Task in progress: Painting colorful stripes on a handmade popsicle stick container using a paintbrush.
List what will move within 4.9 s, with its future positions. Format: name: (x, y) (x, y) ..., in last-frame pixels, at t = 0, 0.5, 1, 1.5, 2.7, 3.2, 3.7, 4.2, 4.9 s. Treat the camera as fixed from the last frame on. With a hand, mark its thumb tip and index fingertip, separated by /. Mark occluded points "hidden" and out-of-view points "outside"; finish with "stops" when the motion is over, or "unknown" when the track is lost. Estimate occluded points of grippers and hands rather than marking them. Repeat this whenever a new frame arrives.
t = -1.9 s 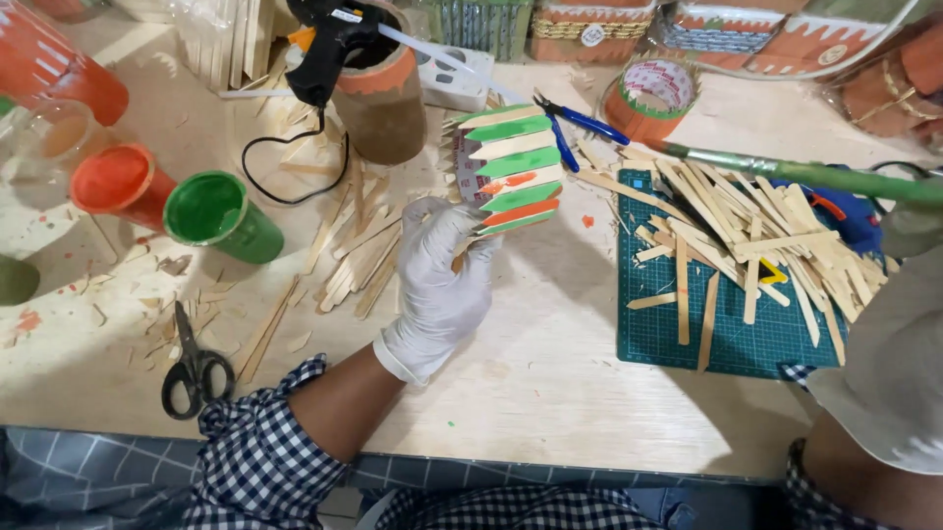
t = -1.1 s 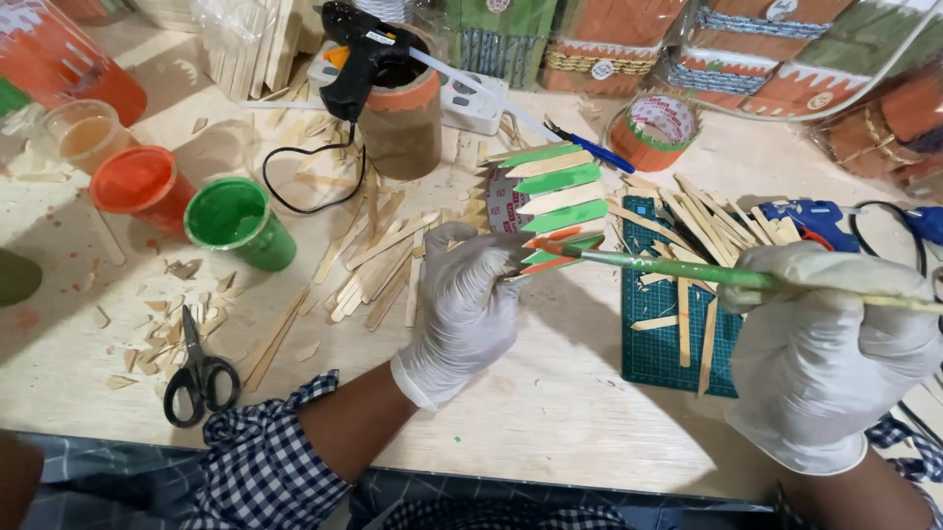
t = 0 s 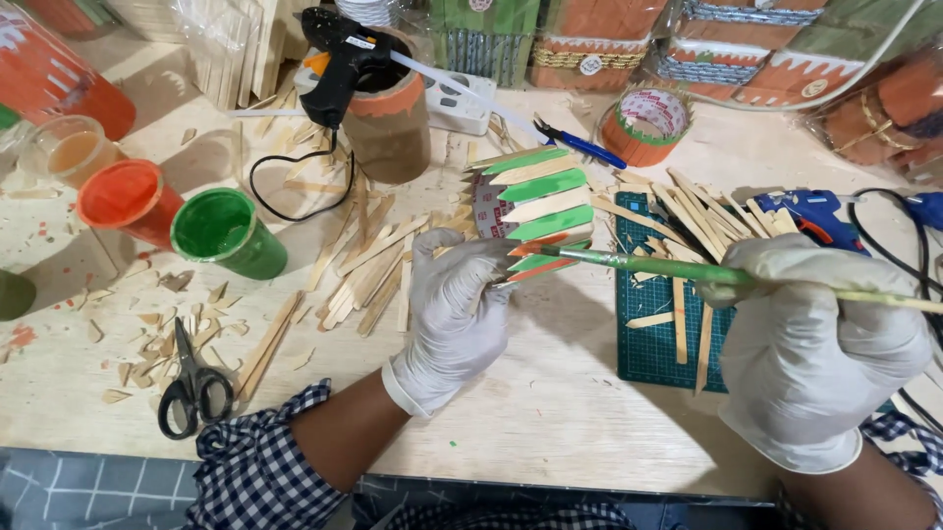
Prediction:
green-handled paintbrush: (715, 274) (720, 275) (726, 282) (708, 278) (733, 279) (739, 281) (772, 279) (756, 279) (772, 275)
left hand: (491, 270)/(513, 275) (496, 267)/(514, 268) (488, 271)/(513, 274) (499, 269)/(524, 264) (503, 271)/(518, 277) (502, 272)/(519, 268) (514, 269)/(527, 258) stops
right hand: (806, 295)/(783, 278) (811, 298)/(793, 285) (834, 304)/(825, 298) (794, 297)/(780, 292) (819, 296)/(803, 287) (835, 300)/(821, 297) (873, 297)/(849, 283) (822, 289)/(806, 282) (835, 277)/(822, 279)

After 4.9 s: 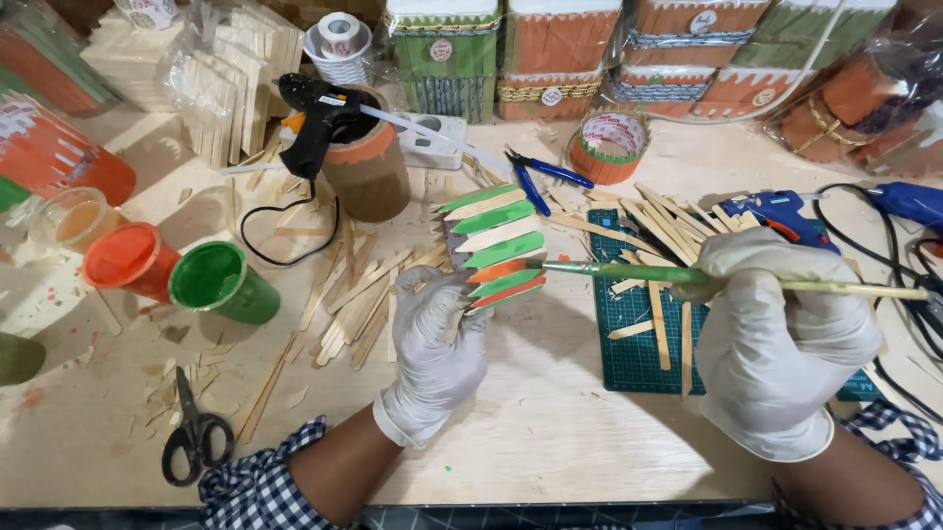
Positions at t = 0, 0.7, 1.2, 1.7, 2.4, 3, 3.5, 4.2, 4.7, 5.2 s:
green-handled paintbrush: (704, 277) (731, 269) (687, 281) (693, 278) (698, 289) (707, 276) (689, 278) (693, 279) (718, 269) (716, 273)
right hand: (756, 274)/(749, 277) (807, 268)/(793, 266) (742, 284)/(729, 284) (755, 279)/(743, 285) (751, 295)/(739, 288) (776, 274)/(773, 281) (745, 279)/(732, 281) (758, 280)/(742, 288) (820, 282)/(792, 267) (835, 275)/(801, 266)

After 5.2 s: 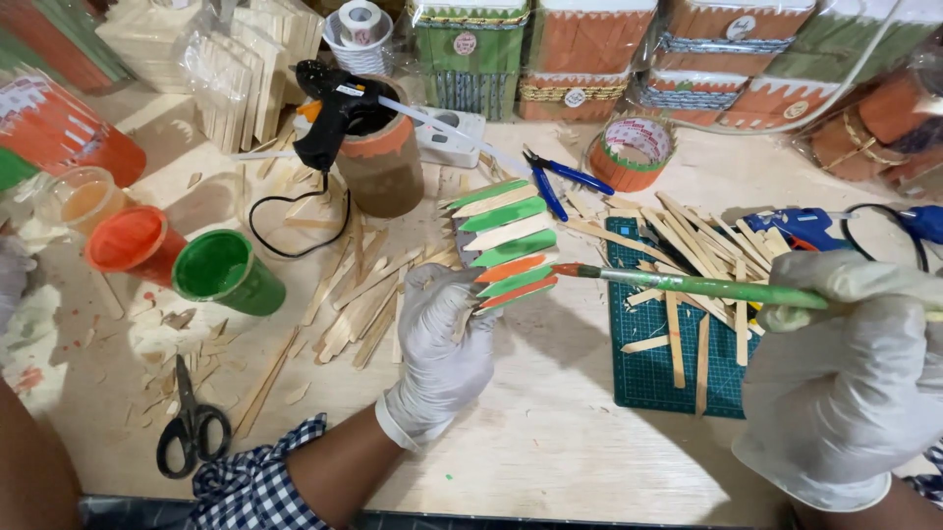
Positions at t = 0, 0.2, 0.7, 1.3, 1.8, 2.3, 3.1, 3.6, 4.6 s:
green and orange striped popsicle stick container: (504, 243) (500, 236) (497, 232) (495, 223) (583, 181) (563, 195) (562, 192) (569, 196) (570, 197)
green-handled paintbrush: (754, 293) (748, 284) (751, 256) (883, 247) outside (936, 260) (821, 258) (808, 246) (840, 238)
left hand: (490, 291)/(498, 280) (487, 285)/(491, 274) (490, 282)/(494, 263) (491, 277)/(493, 255) (577, 248)/(575, 211) (549, 258)/(550, 241) (547, 255)/(547, 240) (547, 258)/(555, 245) (549, 258)/(557, 246)
right hand: (893, 305)/(851, 291) (853, 289)/(823, 282) (833, 258)/(796, 255) outside outside outside outside/(920, 268) (941, 262)/(891, 248) outside/(904, 238)

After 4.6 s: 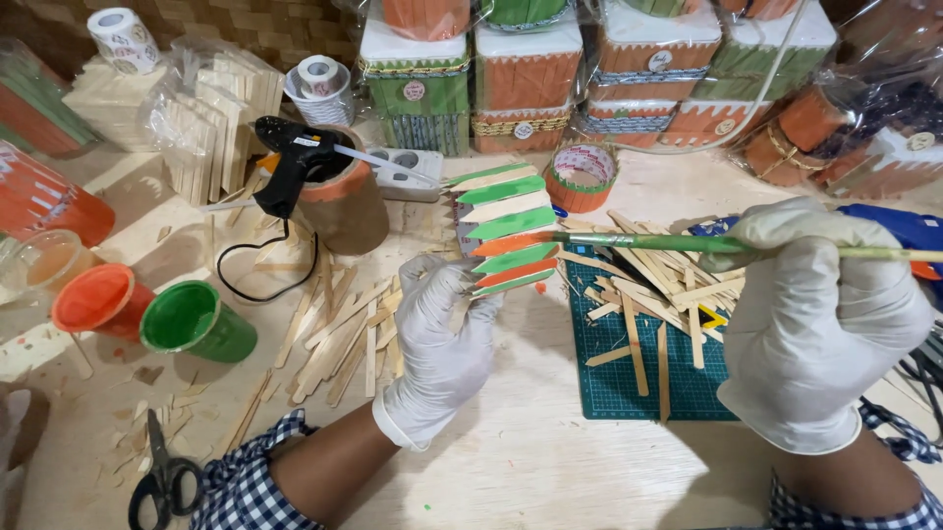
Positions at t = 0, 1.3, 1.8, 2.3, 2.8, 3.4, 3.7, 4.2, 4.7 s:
green and orange striped popsicle stick container: (505, 225) (511, 233) (515, 238) (510, 237) (505, 233) (490, 213) (496, 217) stops
green-handled paintbrush: (729, 244) (765, 246) (745, 257) (762, 255) (722, 255) (703, 204) (684, 214) (668, 224) (687, 229)
left hand: (494, 282)/(498, 270) (499, 288)/(502, 278) (501, 292)/(505, 288) (495, 288)/(500, 271) (489, 283)/(498, 270) (494, 260)/(485, 251) (492, 267)/(480, 257) (496, 270)/(485, 266) (489, 272)/(487, 257)
right hand: (816, 245)/(781, 240) (886, 245)/(834, 243) (814, 250)/(771, 247) (855, 251)/(809, 247) (778, 246)/(732, 247) (741, 178)/(711, 197) (716, 195)/(689, 205) (688, 208)/(666, 221) (728, 214)/(700, 224)

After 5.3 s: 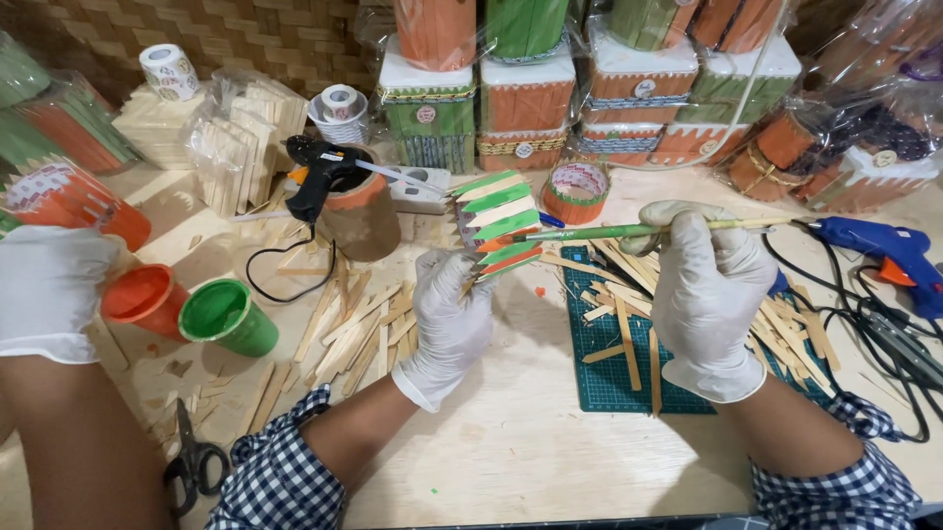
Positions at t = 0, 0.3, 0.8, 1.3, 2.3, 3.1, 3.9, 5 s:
green-handled paintbrush: (651, 228) (651, 229) (654, 230) (665, 225) (661, 228) (692, 211) (686, 215) (702, 208)
right hand: (686, 217)/(660, 223) (684, 217)/(660, 220) (687, 217)/(662, 224) (699, 212)/(673, 220) (692, 213)/(667, 218) (743, 192)/(717, 200) (726, 194)/(701, 207) (749, 189)/(726, 201)

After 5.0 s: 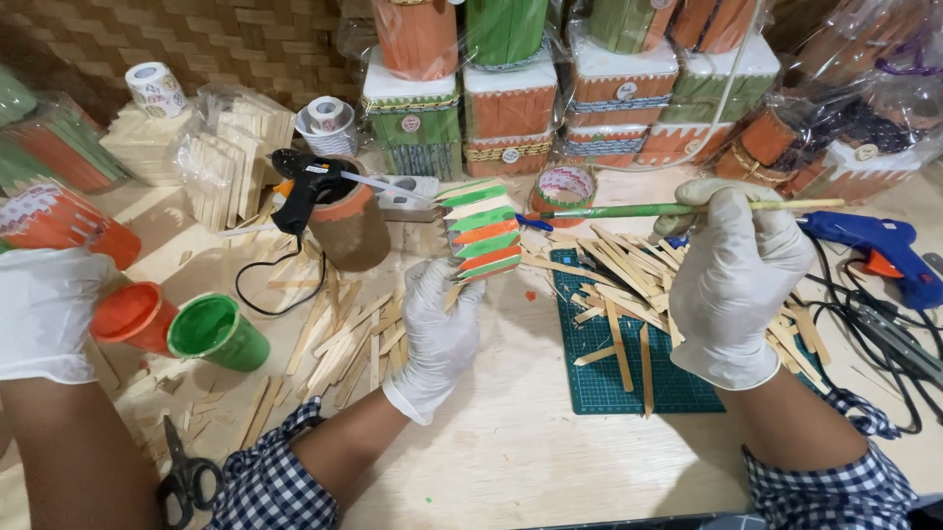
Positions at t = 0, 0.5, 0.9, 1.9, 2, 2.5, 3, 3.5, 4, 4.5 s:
green and orange striped popsicle stick container: (482, 230) (484, 230) (483, 232) (482, 229) (490, 230) (505, 255) (486, 234) (468, 294) (361, 405) (319, 384)
green-handled paintbrush: (678, 209) (656, 214) (664, 214) (745, 185) (799, 178) (921, 156) (863, 181) (761, 188) (559, 314) (530, 370)
left hand: (479, 274)/(474, 256) (477, 279)/(475, 261) (476, 280)/(476, 260) (477, 277)/(470, 258) (479, 272)/(478, 250) (471, 283)/(481, 265) (445, 275)/(461, 252) (434, 339)/(439, 316) (348, 458)/(338, 438) (329, 430)/(308, 414)
right hand: (722, 189)/(701, 202) (682, 195)/(653, 204) (695, 195)/(667, 206) (808, 173)/(776, 178) (883, 175)/(841, 167) outside (915, 200)/(898, 199) (742, 227)/(722, 219) (578, 407)/(544, 340) (556, 413)/(530, 391)

